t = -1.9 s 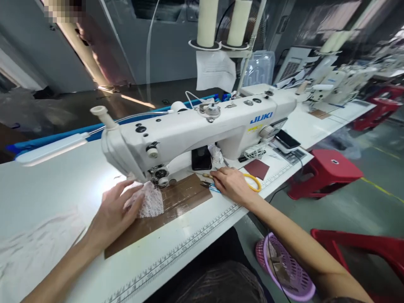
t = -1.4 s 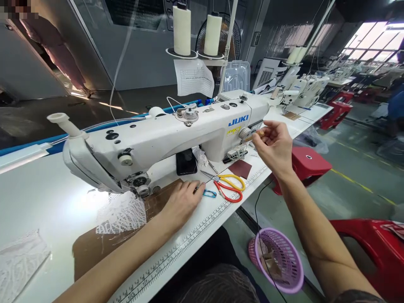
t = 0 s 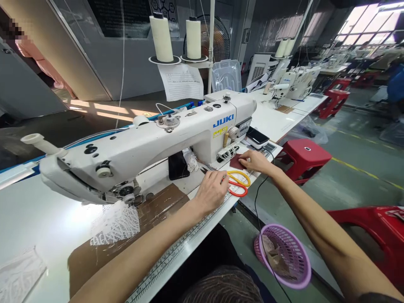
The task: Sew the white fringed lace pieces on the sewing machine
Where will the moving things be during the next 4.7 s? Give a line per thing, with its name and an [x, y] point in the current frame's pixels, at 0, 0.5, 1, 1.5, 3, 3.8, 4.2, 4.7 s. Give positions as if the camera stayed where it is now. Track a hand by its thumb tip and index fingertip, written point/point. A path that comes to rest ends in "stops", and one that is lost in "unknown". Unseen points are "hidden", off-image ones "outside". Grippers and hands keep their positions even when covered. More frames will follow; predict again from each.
maroon sandpaper piece with green back: [237, 162] [241, 162] [241, 164] [243, 164] hidden [203, 185] [203, 183] [187, 199]
left hand: [229, 185]/[230, 179] [247, 177]/[240, 172] [248, 179]/[240, 172] [249, 179]/[241, 174] [227, 172]/[226, 173] [207, 178]/[203, 185] [168, 167]/[186, 184] [158, 173]/[182, 181]

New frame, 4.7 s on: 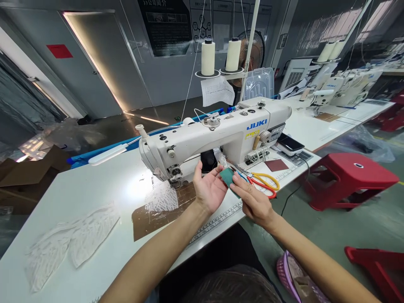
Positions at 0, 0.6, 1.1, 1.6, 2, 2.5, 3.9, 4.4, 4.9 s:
maroon sandpaper piece with green back: [228, 177] [234, 173] [225, 160] [247, 180] [246, 199] [227, 179] [218, 174] [212, 175] [211, 171]
left hand: [200, 160]/[219, 168] [198, 158]/[217, 161] [202, 158]/[221, 163] [244, 170]/[243, 170] [240, 191]/[243, 199] [222, 177]/[231, 178] [225, 181]/[225, 179] [221, 172]/[217, 167] [211, 169]/[210, 164]
right hand: [245, 196]/[234, 187] [246, 195]/[239, 185] [242, 184]/[235, 174] [266, 174]/[256, 171] [264, 162]/[261, 175] [251, 168]/[235, 184] [238, 172]/[228, 172] [232, 166]/[223, 168] [224, 173]/[217, 175]

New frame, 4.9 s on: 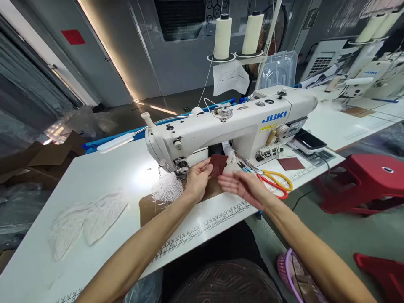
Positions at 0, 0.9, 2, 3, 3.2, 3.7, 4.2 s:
maroon sandpaper piece with green back: [218, 164] [287, 160] stops
white fringed lace piece: [167, 188] [167, 188] [167, 188] [170, 184] [169, 182] [172, 182] [168, 179]
left hand: [219, 163]/[218, 157] [239, 193]/[235, 176] [122, 221]/[120, 210] [177, 199]/[179, 199] [176, 198]/[180, 198] [176, 199]/[180, 200] [177, 201]/[181, 202]
right hand: [233, 168]/[225, 170] [288, 158]/[286, 164] unknown

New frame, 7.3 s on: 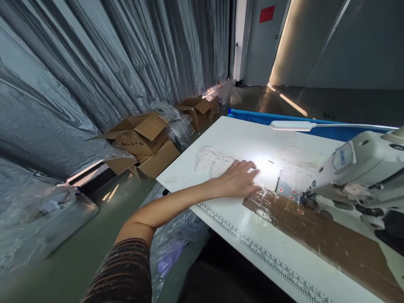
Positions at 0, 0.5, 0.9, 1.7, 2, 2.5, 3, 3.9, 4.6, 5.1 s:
white fringed lace piece: [215, 162] [215, 162] [294, 232] [301, 218] [306, 220] [286, 225] [273, 210] [268, 209] [270, 207] [273, 211]
left hand: [263, 191]/[259, 177] [233, 168]/[228, 175] [302, 246]/[304, 242] [279, 202]/[277, 193] [285, 214]/[290, 211] [297, 210]/[287, 193] [279, 204]/[272, 185] [274, 199]/[271, 184] [276, 200]/[271, 184] [288, 212]/[293, 209]

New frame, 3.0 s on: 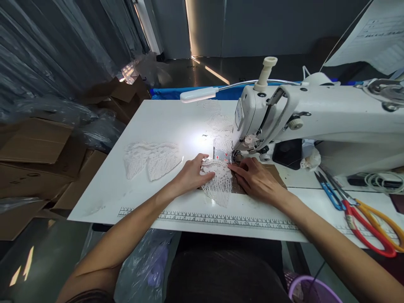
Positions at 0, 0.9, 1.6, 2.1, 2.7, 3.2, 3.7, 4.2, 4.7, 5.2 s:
white fringed lace piece: [218, 179] [216, 179] [216, 177] [219, 179] [224, 173] [224, 172] [224, 171] [226, 168] [227, 162] [226, 163]
left hand: [217, 175]/[210, 159] [213, 172]/[209, 159] [214, 172]/[208, 159] [225, 177]/[229, 172] [230, 170]/[232, 161] [230, 173]/[233, 161] [232, 172]/[232, 169] [230, 171]/[232, 165] [231, 165]/[231, 158] [224, 164]/[227, 155]
right hand: [237, 177]/[228, 168] [236, 179]/[227, 170] [239, 187]/[226, 181] [238, 187]/[226, 180] [241, 180]/[230, 172] [241, 181]/[231, 174] [242, 180]/[232, 172] [240, 175]/[231, 166] [240, 175]/[231, 166] [255, 171]/[245, 163]

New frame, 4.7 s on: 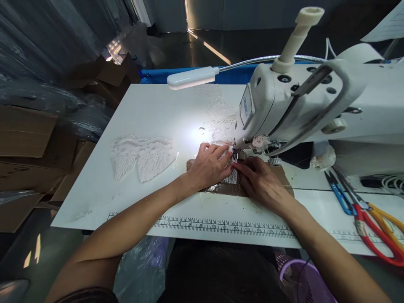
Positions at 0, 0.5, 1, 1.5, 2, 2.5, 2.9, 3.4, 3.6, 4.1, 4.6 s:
white fringed lace piece: [227, 162] [226, 165] [227, 160] [227, 159] [227, 156] [220, 153] [219, 149] [219, 146] [219, 144] [218, 140] [217, 133]
left hand: [232, 165]/[232, 156] [224, 164]/[227, 154] [231, 181]/[231, 180] [233, 181]/[234, 181] [234, 178]/[234, 179] [230, 189]/[229, 181] [230, 186]/[233, 172] [229, 181]/[233, 167] [229, 180]/[233, 164] [232, 178]/[234, 159] [228, 166]/[233, 149]
right hand: [242, 177]/[232, 166] [260, 173]/[248, 163] [251, 167]/[240, 164] [248, 175]/[235, 169] [249, 173]/[237, 166] [247, 176]/[234, 171] [245, 172]/[234, 162] [245, 173]/[234, 164] [244, 174]/[233, 163] [259, 157]/[251, 162] [256, 165]/[248, 160]

